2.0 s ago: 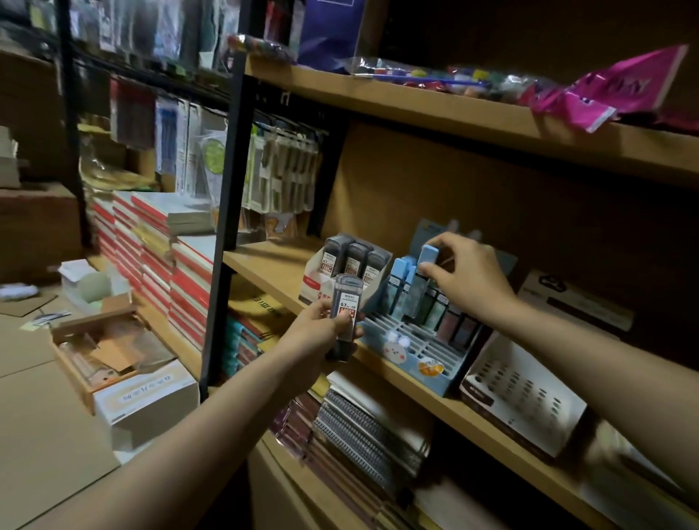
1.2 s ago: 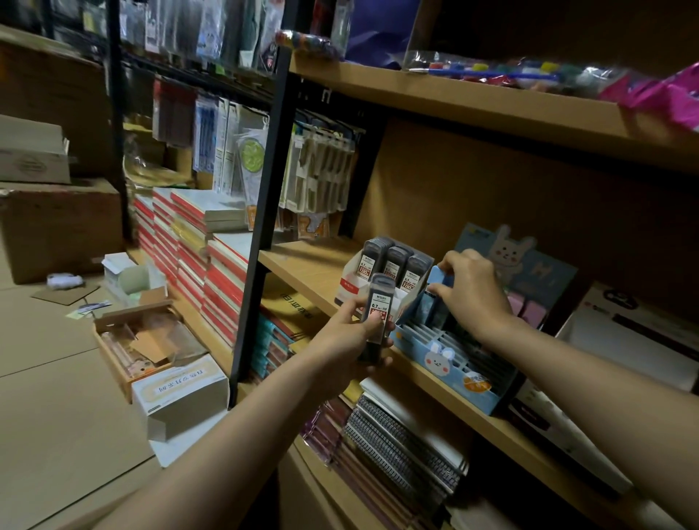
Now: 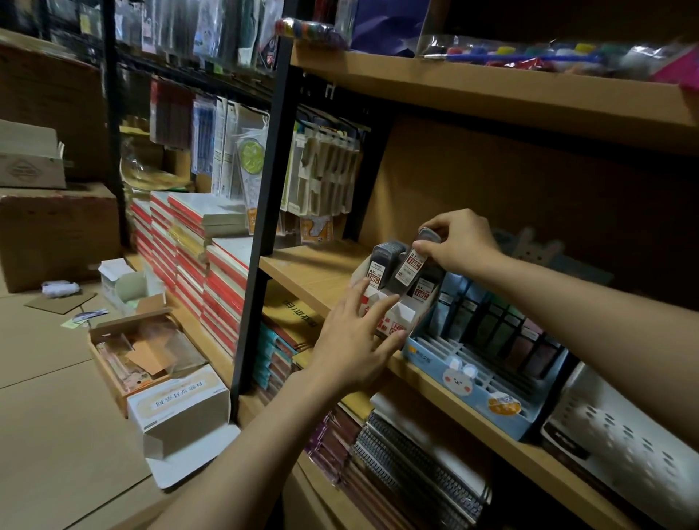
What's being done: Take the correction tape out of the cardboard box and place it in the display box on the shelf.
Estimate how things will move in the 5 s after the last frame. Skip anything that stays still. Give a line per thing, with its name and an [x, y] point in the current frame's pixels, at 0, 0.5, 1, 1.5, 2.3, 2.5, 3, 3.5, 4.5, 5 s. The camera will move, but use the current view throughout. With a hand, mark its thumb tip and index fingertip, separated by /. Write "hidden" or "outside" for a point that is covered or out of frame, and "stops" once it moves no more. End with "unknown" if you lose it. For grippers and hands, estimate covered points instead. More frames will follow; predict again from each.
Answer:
dark case with white label: [412, 266] [403, 277] stops
dark case with white label: hidden hidden hidden hidden outside outside outside outside outside [287, 486]
pink slim case: hidden hidden hidden hidden outside outside outside outside outside [335, 489]
left hand: [405, 328]/[398, 288] [403, 331]/[398, 289] [405, 337]/[398, 289] [370, 390]/[369, 381] outside outside outside outside outside [312, 504]/[301, 473]
right hand: [414, 242]/[419, 230] [398, 260]/[404, 240] [404, 264]/[404, 248] [399, 357]/[390, 341] outside outside outside outside outside [328, 500]/[347, 430]

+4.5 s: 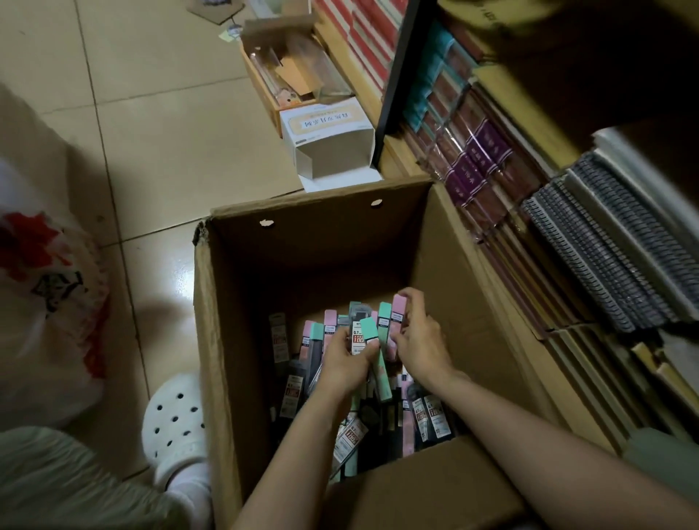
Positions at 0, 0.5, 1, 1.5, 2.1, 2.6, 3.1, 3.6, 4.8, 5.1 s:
dark case with white label: [358, 333] [471, 168] outside outside outside outside outside outside outside outside
green slim case: [376, 358] [478, 232] outside outside outside outside hidden hidden outside hidden
pink slim case: [395, 326] [546, 190] hidden hidden outside outside hidden hidden hidden hidden
left hand: [373, 340]/[367, 327] [507, 198]/[493, 163] unknown
right hand: [394, 330]/[396, 295] [535, 199]/[630, 86] unknown

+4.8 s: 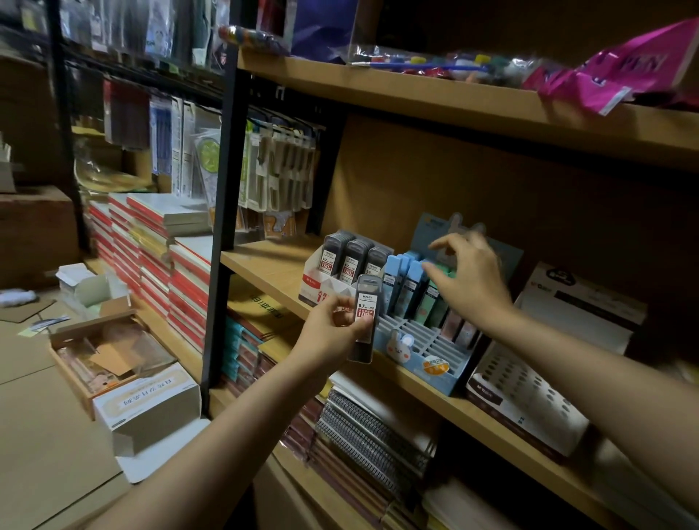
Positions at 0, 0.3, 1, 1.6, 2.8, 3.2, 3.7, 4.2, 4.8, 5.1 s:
dark case with white label: [365, 316] [370, 310] [356, 253] [349, 265] hidden hidden hidden hidden hidden hidden
left hand: [368, 316]/[366, 305] [373, 310]/[373, 296] [353, 313]/[352, 276] [353, 323]/[355, 279] outside outside outside outside outside outside
right hand: [423, 262]/[431, 248] [369, 284]/[375, 265] [358, 230]/[363, 222] [364, 246]/[364, 224] outside outside outside outside outside outside

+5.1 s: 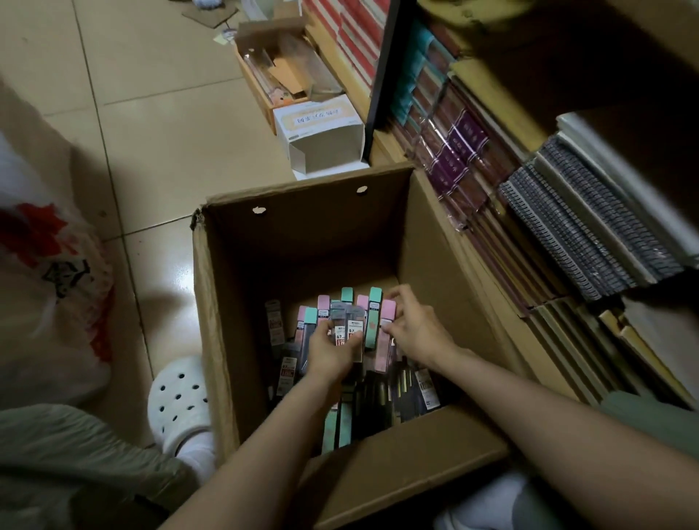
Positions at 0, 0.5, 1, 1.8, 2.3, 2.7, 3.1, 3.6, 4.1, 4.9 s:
dark case with white label: [339, 331] [458, 122] outside outside outside outside outside outside outside outside
dark case with white label: [355, 331] [507, 125] outside outside outside outside outside outside outside outside
pink slim case: [384, 335] outside hidden hidden outside hidden hidden hidden hidden hidden
left hand: [358, 333]/[348, 318] [539, 124]/[523, 92] outside outside outside outside outside outside outside outside
right hand: [385, 324]/[383, 297] [636, 139]/outside unknown

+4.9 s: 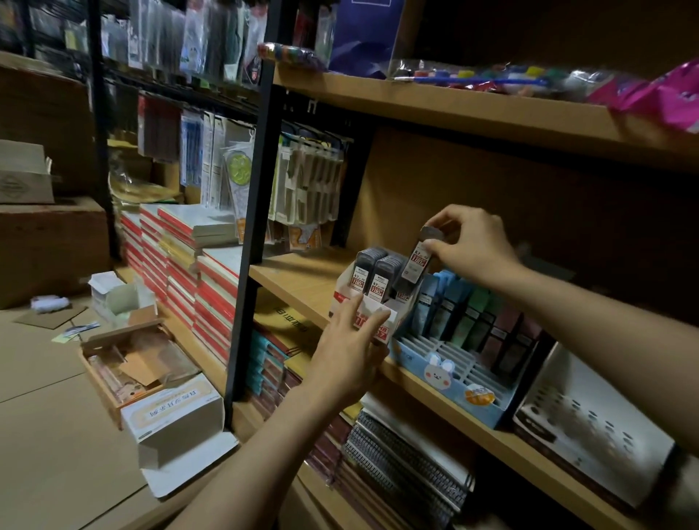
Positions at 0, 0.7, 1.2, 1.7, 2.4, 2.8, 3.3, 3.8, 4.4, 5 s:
dark case with white label: [417, 263] [405, 293] [404, 286] stops
dark case with white label: hidden hidden hidden outside outside outside outside outside outside [318, 495]
green slim case: hidden hidden hidden outside outside outside outside outside outside [335, 515]
green slim case: hidden hidden hidden outside outside outside outside outside outside [380, 489]
left hand: [385, 349]/[387, 302] [383, 352]/[388, 298] [378, 375]/[381, 337] outside outside outside outside outside outside [332, 478]/[322, 448]
right hand: [422, 241]/[423, 228] [402, 276]/[408, 269] [416, 314]/[408, 310] outside outside outside outside outside outside [377, 471]/[377, 427]

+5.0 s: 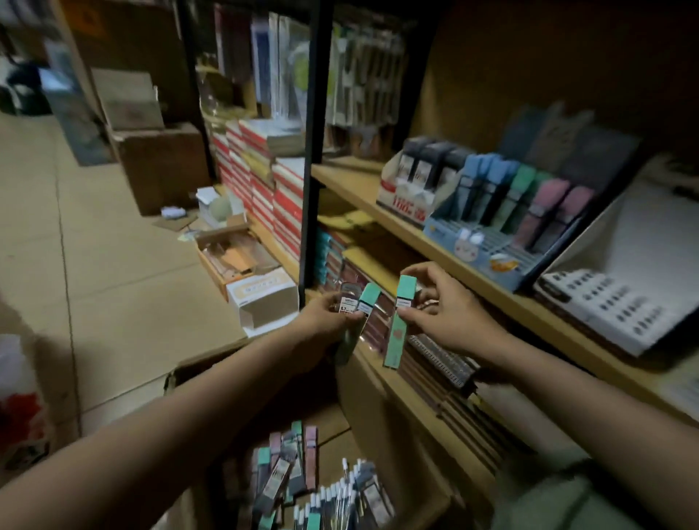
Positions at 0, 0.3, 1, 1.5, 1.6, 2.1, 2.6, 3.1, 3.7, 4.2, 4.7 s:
dark case with white label: [346, 308] [397, 273] [453, 210] [414, 186] [413, 188] [418, 195] [423, 199] [422, 206] [415, 213] [428, 208] [437, 188]
green slim case: [358, 321] [406, 291] [470, 226] [430, 200] [430, 201] [436, 208] [441, 215] [458, 200] [497, 189] [496, 195] [493, 200]
green slim case: [400, 321] [449, 299] [493, 233] [520, 183] [517, 187] [517, 195] [517, 205] [514, 205] stops
left hand: [364, 313]/[360, 297] [410, 280]/[406, 260] [468, 228]/[470, 220] [437, 200]/[439, 192] [437, 200]/[440, 194] [442, 208]/[444, 199] [448, 213]/[451, 207] [444, 205]/[455, 201] [429, 223]/[433, 208] [441, 218]/[442, 203] [432, 204]/[432, 192]
right hand: [397, 307]/[399, 275] [447, 283]/[456, 249] [498, 215]/[507, 180] [525, 157]/[533, 138] [521, 162]/[528, 145] [521, 176]/[529, 159] [531, 170]/[533, 179] [466, 192]/[481, 167] [503, 181]/[516, 164] [496, 192]/[519, 166] [449, 175]/[456, 160]

